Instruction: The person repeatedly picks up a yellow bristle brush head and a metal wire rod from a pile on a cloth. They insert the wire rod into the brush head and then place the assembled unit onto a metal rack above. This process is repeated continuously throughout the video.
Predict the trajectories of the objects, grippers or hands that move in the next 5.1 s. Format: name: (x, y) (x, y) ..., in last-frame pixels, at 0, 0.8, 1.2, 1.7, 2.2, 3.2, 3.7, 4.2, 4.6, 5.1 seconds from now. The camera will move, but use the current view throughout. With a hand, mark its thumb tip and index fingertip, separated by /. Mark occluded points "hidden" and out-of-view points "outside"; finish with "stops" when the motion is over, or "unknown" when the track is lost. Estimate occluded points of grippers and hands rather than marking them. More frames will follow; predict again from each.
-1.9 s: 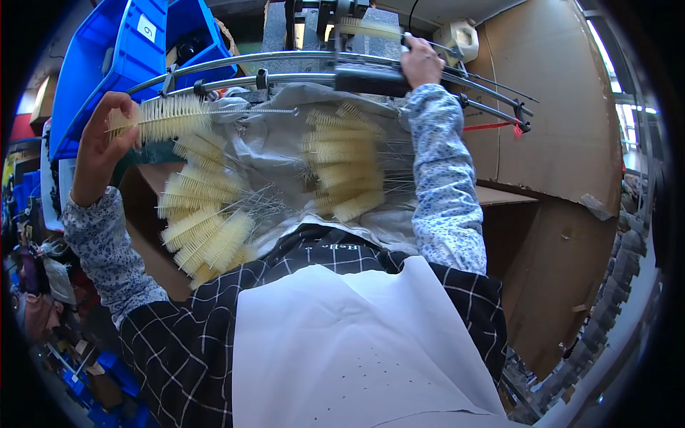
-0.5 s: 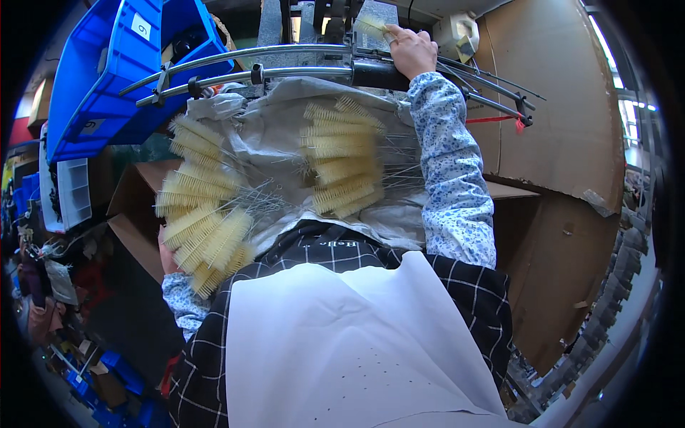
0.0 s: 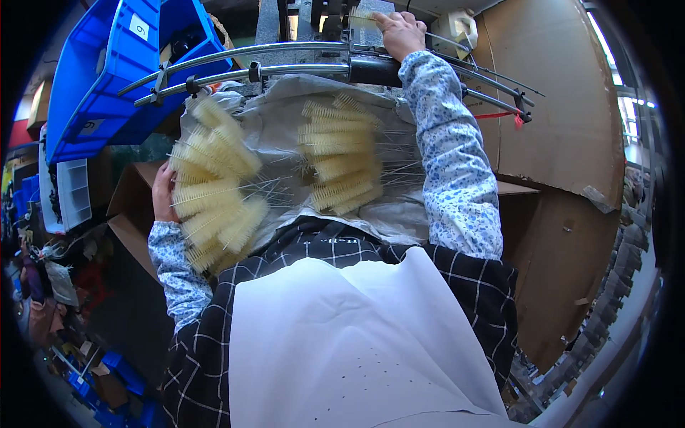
yellow bottle brush: (369, 18) (362, 18) (312, 12) (391, 22) (418, 39) (393, 157) (399, 151) (409, 149) (412, 152) (416, 155)
yellow bottle brush: (210, 196) (210, 196) (218, 194) (162, 191) (205, 184) hidden hidden hidden hidden hidden
small scissors on a red ribbon: hidden hidden hidden hidden hidden hidden (528, 189) (546, 257) (505, 189) (456, 168)
sliding carriage with black grip: (379, 70) (354, 68) (298, 67) (388, 72) stops
left hand: (166, 168)/(175, 158) (188, 216)/(176, 191) (194, 213)/(189, 196) (123, 233)/(112, 219) (155, 208)/(146, 188) (352, 169)/(352, 139) (356, 187)/(358, 161) (370, 187)/(361, 170) (370, 197)/(366, 188) (381, 202)/(385, 198)
right hand: (383, 26)/(374, 14) (390, 36)/(394, 21) (348, 28)/(347, 17) (418, 37)/(419, 29) (464, 60)/(459, 54) (498, 122)/(483, 107) (539, 210)/(537, 211) (544, 261)/(540, 254) (513, 209)/(501, 193) (454, 182)/(458, 165)

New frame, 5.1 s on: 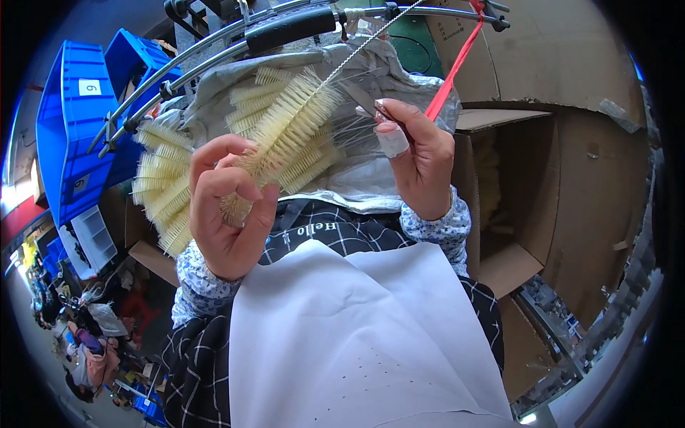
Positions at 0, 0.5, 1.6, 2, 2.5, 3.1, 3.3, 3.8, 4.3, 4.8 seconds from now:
yellow bottle brush: (294, 116) (289, 114) (296, 120) (300, 122) (302, 123) (305, 122) (309, 123) (317, 127) (299, 117) (285, 116)
small scissors on a red ribbon: (375, 109) (376, 107) (383, 114) (377, 115) (376, 116) (394, 118) (389, 113) (386, 112) (392, 114) (459, 103)
left hand: (270, 188)/(255, 187) (261, 193)/(234, 186) (266, 193)/(263, 199) (268, 194)/(268, 201) (270, 195)/(271, 200) (272, 194)/(276, 196) (274, 197)/(278, 198) (279, 200)/(284, 199) (270, 185)/(259, 187) (245, 168)/(235, 149)
right hand: (373, 129)/(380, 104) (377, 127)/(382, 106) (379, 131)/(383, 106) (374, 134)/(380, 108) (374, 136)/(378, 108) (393, 140)/(397, 109) (389, 131)/(392, 106) (387, 128)/(390, 105) (392, 131)/(395, 107) (465, 112)/(464, 102)

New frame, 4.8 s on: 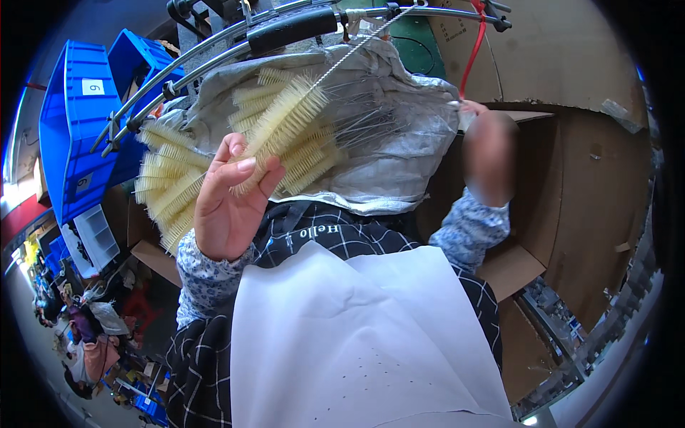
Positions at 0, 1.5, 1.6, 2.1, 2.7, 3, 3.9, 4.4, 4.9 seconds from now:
yellow bottle brush: (289, 114) (269, 143) stops
yellow bottle brush: hidden (177, 198) (152, 224) (250, 126) outside outside outside (226, 6) outside
yellow bottle brush: hidden hidden hidden hidden (195, 222) (186, 223) (149, 241) (154, 230) (147, 193)
sliding carriage with black grip: (292, 29) (292, 29) (292, 29) (292, 29) (292, 29) (292, 29) (290, 33) (223, 63) (326, 27)
left hand: (248, 166)/(239, 147) (151, 239)/(143, 213) (134, 265)/(127, 239) (208, 221)/(181, 181) (219, 243)/(226, 218) (202, 249)/(203, 227) (101, 275)/(93, 257) (112, 257)/(103, 234) (106, 237)/(96, 215)
right hand: (469, 115)/(468, 106) (289, 110)/(280, 82) (268, 118)/(255, 85) (258, 122)/(248, 103) outside outside outside (255, 6)/outside outside

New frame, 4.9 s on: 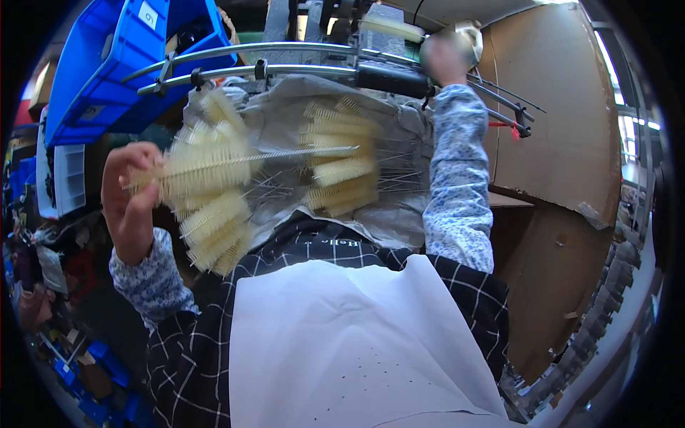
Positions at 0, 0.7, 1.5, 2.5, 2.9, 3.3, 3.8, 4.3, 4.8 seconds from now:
yellow bottle brush: (396, 29) (382, 67) (355, 138) (355, 138) (355, 138) (355, 138) (355, 138) hidden hidden
yellow bottle brush: (214, 164) (348, 135) (384, 32) (379, 25) (322, 12) (373, 22) (413, 36) (358, 134) hidden
yellow bottle brush: hidden hidden (223, 199) (162, 184) (177, 179) (188, 170) (314, 117) (398, 49) (388, 33)
sliding carriage with black grip: (393, 81) (393, 79) (393, 79) (372, 75) (310, 68) (366, 74) (395, 78) stops
left hand: (150, 191)/(145, 159) (304, 153)/(304, 123) (199, 223)/(199, 198) (93, 209)/(89, 181) (104, 201)/(99, 170) (115, 189)/(110, 158) (245, 104)/(253, 74) (375, 111)/(371, 82) (369, 192)/(367, 156)
right hand: (426, 44)/(427, 38) (388, 140)/(371, 117) (401, 44)/(393, 30) (409, 47)/(414, 33) (359, 36)/(362, 23) (403, 45)/(406, 32) (453, 55)/(448, 51) (408, 68)/(405, 58) (405, 46)/(403, 34)

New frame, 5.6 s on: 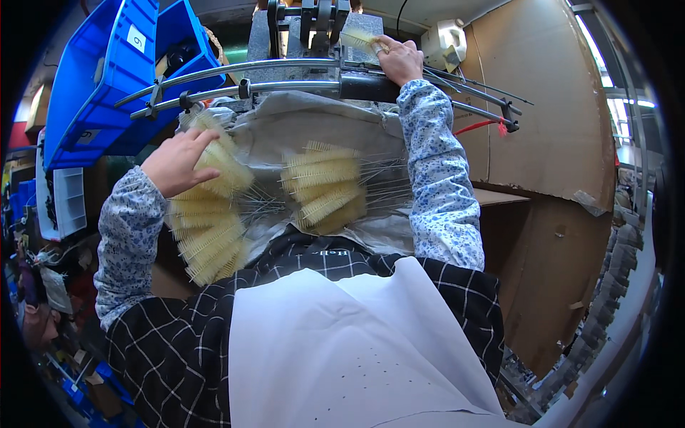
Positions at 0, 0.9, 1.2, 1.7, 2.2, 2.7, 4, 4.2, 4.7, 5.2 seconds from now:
yellow bottle brush: (362, 40) (376, 38) (356, 34) (307, 31) (382, 37) (324, 140) stops
yellow bottle brush: (223, 163) (226, 155) (186, 124) (177, 140) (195, 115) (330, 106) (375, 37) (375, 36) (313, 29) (339, 32)
yellow bottle brush: hidden hidden hidden hidden hidden hidden (177, 153) (157, 151) (166, 155) (179, 152)
sliding carriage with black grip: (374, 86) (376, 88) (350, 84) (298, 84) (382, 87) (376, 85) (376, 85) (375, 87) (304, 83) (331, 83)
left hand: (215, 172)/(218, 137) (209, 147)/(219, 128) (138, 122)/(141, 91) (122, 137)/(124, 104) (133, 118)/(137, 84) (302, 104)/(301, 80) (115, 159)/(111, 136) (96, 155)/(89, 135) (102, 157)/(94, 133) (112, 150)/(105, 125)
right hand: (381, 50)/(376, 40) (405, 58)/(410, 43) (385, 53)/(387, 40) (342, 47)/(344, 37) (421, 44)/(421, 39) (354, 115)/(341, 98) (397, 53)/(410, 33) (402, 55)/(409, 41) (345, 47)/(349, 37) (371, 51)/(373, 39)

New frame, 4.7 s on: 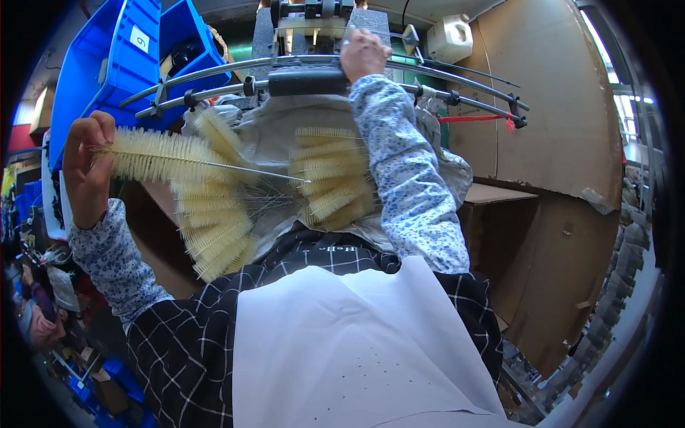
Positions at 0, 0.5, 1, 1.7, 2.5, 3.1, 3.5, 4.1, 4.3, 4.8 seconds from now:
yellow bottle brush: (316, 27) (342, 29) (386, 33) (348, 113) (377, 144) (395, 142) (394, 139) (395, 139) (390, 141) (335, 188)
yellow bottle brush: (171, 156) (184, 153) (184, 155) (259, 179) hidden hidden hidden hidden hidden hidden
small scissors on a red ribbon: hidden hidden hidden hidden (523, 185) (489, 191) (431, 151) (430, 145) (444, 152) (480, 189)
sliding carriage with black grip: (308, 81) (335, 81) (386, 85) stops
left hand: (108, 160)/(99, 138) (118, 153)/(111, 130) (120, 153)/(111, 132) (283, 152)/(288, 94) (338, 172)/(339, 148) (363, 161)/(363, 136) (364, 159)/(364, 137) (365, 163)/(367, 143) (362, 163)/(363, 141) (276, 195)/(288, 165)
right hand: (348, 44)/(352, 34) (375, 47)/(376, 35) (432, 46)/(429, 39) (420, 125)/(411, 113) (533, 181)/(529, 175) (497, 198)/(490, 193) (436, 163)/(433, 159) (438, 160)/(430, 158) (450, 160)/(444, 156) (493, 167)/(507, 166)

